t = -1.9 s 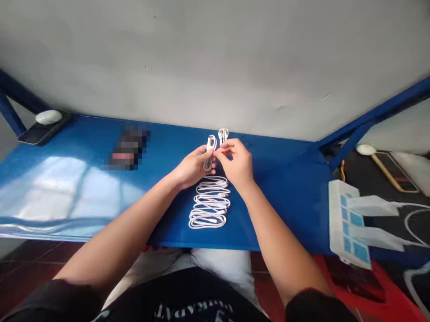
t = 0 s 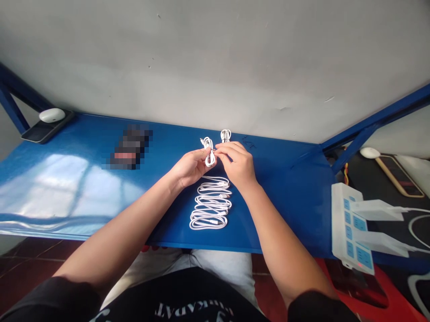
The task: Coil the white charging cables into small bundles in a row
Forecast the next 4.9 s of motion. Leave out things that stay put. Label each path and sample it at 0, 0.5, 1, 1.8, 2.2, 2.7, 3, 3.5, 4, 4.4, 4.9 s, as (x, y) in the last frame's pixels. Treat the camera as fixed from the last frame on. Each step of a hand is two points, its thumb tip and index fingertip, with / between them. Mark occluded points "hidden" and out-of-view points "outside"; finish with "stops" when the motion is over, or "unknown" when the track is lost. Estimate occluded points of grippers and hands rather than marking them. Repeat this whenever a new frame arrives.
white charging cable: (209, 153) (209, 157) (212, 154) (211, 155) (209, 153) (210, 151) (208, 151) (213, 152) (225, 157) (215, 152) (216, 155)
left hand: (211, 149)/(214, 150) (211, 157)/(213, 154) (217, 155)/(217, 150) (217, 157)/(219, 154) (213, 153)/(216, 150) (213, 152)/(215, 145) (210, 149)/(216, 147) (217, 152)/(219, 155) (222, 163)/(229, 160) (220, 156)/(219, 149) (219, 157)/(216, 154)
right hand: (219, 151)/(213, 156) (218, 154)/(212, 159) (218, 154)/(222, 149) (216, 154)/(221, 150) (218, 153)/(215, 152) (216, 152)/(212, 153) (214, 154)/(210, 154) (216, 156)/(215, 162) (224, 161)/(223, 160) (219, 154)/(219, 159) (218, 154)/(222, 161)

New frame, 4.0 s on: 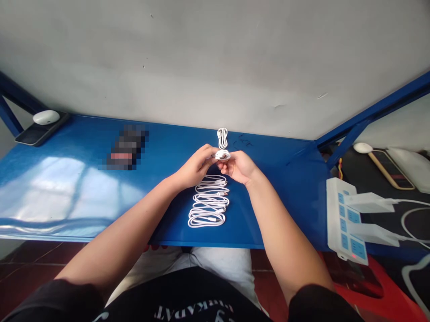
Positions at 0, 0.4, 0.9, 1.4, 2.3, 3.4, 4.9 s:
white charging cable: (222, 156) (211, 151) (212, 153) (212, 137) stops
white charging cable: (213, 182) (213, 182) (213, 182) (213, 182) (208, 169) (213, 169) (205, 157)
left hand: (219, 161)/(225, 158) (216, 154)/(216, 147) (215, 155)/(213, 152) (215, 137)/(210, 140) (207, 170)/(204, 170) (207, 170)/(205, 176) (204, 159)/(200, 155)
right hand: (220, 159)/(220, 158) (216, 153)/(216, 157) (215, 152)/(219, 159) (240, 146)/(238, 148) (222, 156)/(222, 156) (210, 165)/(218, 174) (204, 159)/(209, 157)

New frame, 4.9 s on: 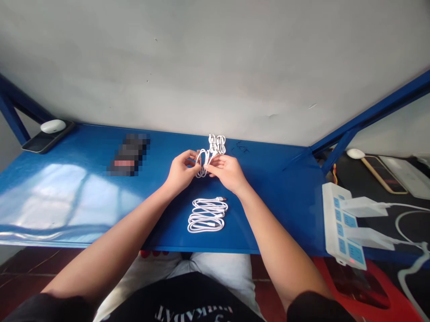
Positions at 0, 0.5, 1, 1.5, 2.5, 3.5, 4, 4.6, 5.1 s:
white charging cable: (204, 164) (204, 162) (215, 155) (208, 172) (210, 173) (223, 176) (218, 172) (215, 176) (204, 183)
left hand: (203, 165)/(200, 162) (190, 158)/(184, 143) (163, 150)/(160, 146) (181, 169)/(177, 159) (181, 163)/(178, 152) (88, 134)/(74, 124) (170, 170)/(166, 168) (191, 178)/(191, 168) (194, 174)/(196, 169)
right hand: (203, 165)/(208, 164) (218, 159)/(220, 163) (274, 151)/(275, 150) (241, 186)/(240, 185) (249, 176)/(249, 169) (370, 177)/(385, 182) (276, 182)/(284, 179) (249, 166)/(248, 165) (208, 181)/(205, 185)

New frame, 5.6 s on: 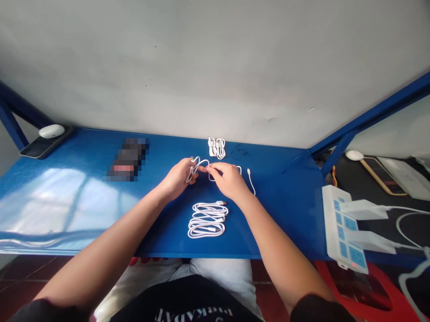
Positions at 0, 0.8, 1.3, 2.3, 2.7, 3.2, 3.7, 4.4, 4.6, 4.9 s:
white charging cable: (203, 167) (191, 174) (190, 176) (197, 176) (200, 175) (201, 174) (186, 167) (205, 173) (202, 173) (191, 165)
left hand: (197, 161)/(199, 164) (185, 148)/(185, 157) (189, 150)/(191, 157) (206, 165)/(201, 171) (208, 165)/(204, 173) (214, 170)/(204, 174) (193, 150)/(190, 159) (214, 172)/(210, 175) (215, 174)/(208, 176) (200, 155)/(198, 164)
right hand: (209, 168)/(205, 172) (206, 182)/(207, 184) (210, 186)/(211, 190) (212, 169)/(212, 174) (210, 169)/(210, 171) (207, 164)/(206, 167) (190, 192)/(200, 191) (203, 170)/(211, 169) (210, 165)/(208, 168) (198, 176)/(197, 168)

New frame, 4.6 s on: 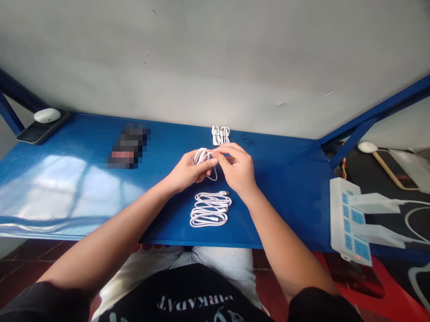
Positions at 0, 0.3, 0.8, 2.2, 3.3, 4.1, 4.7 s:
white charging cable: (206, 161) (193, 153) (187, 153) (198, 153) (206, 161) (209, 158) (209, 159)
left hand: (219, 162)/(211, 165) (203, 142)/(201, 152) (194, 132)/(190, 140) (193, 146)/(199, 144) (204, 156)/(205, 144) (211, 166)/(209, 146) (212, 167)/(206, 152)
right hand: (215, 152)/(211, 156) (201, 165)/(200, 156) (201, 163)/(203, 159) (192, 164)/(196, 162) (204, 166)/(202, 160) (210, 159)/(212, 155) (210, 154)/(214, 154)

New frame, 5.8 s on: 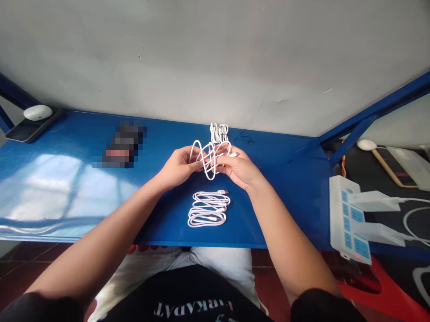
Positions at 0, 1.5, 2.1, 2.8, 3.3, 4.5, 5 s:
left hand: (210, 163)/(206, 159) (209, 155)/(208, 149) (209, 158)/(206, 149) (220, 176)/(215, 148) (212, 165)/(206, 155) (221, 170)/(202, 151) (219, 165)/(199, 150)
right hand: (212, 159)/(216, 150) (209, 156)/(218, 153) (207, 153)/(216, 154) (209, 159)/(219, 152) (215, 154)/(216, 147) (213, 150)/(213, 151) (207, 160)/(215, 148)

